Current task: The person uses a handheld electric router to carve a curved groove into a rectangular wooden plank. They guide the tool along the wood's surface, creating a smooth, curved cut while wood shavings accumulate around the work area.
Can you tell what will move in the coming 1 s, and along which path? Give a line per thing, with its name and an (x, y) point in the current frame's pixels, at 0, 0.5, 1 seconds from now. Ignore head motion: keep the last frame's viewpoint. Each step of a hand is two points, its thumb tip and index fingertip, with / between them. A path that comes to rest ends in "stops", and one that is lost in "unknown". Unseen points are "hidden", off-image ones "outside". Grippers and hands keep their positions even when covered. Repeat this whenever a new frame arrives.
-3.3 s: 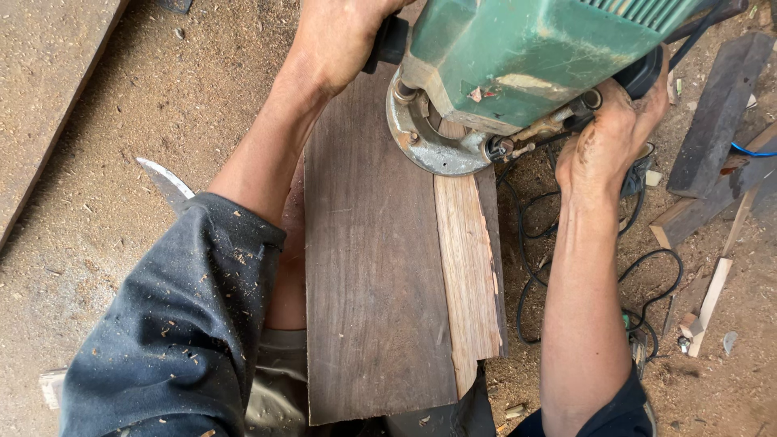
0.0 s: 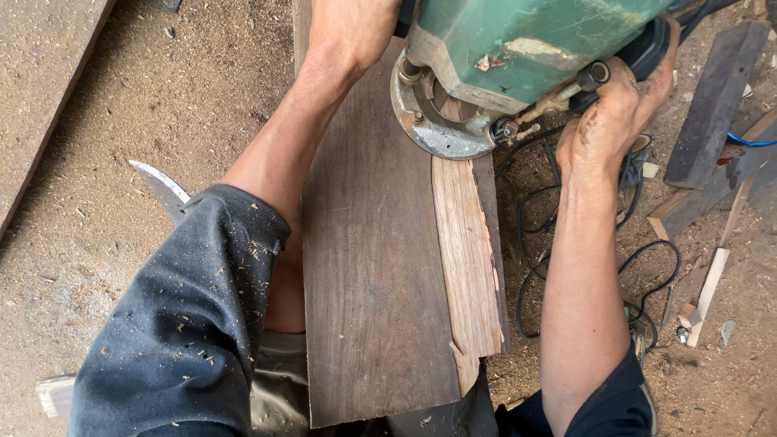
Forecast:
green electric router: (524, 51) (522, 55) (525, 67)
right hand: (598, 67)/(641, 12) (592, 70)/(627, 26) (598, 84)/(634, 40)

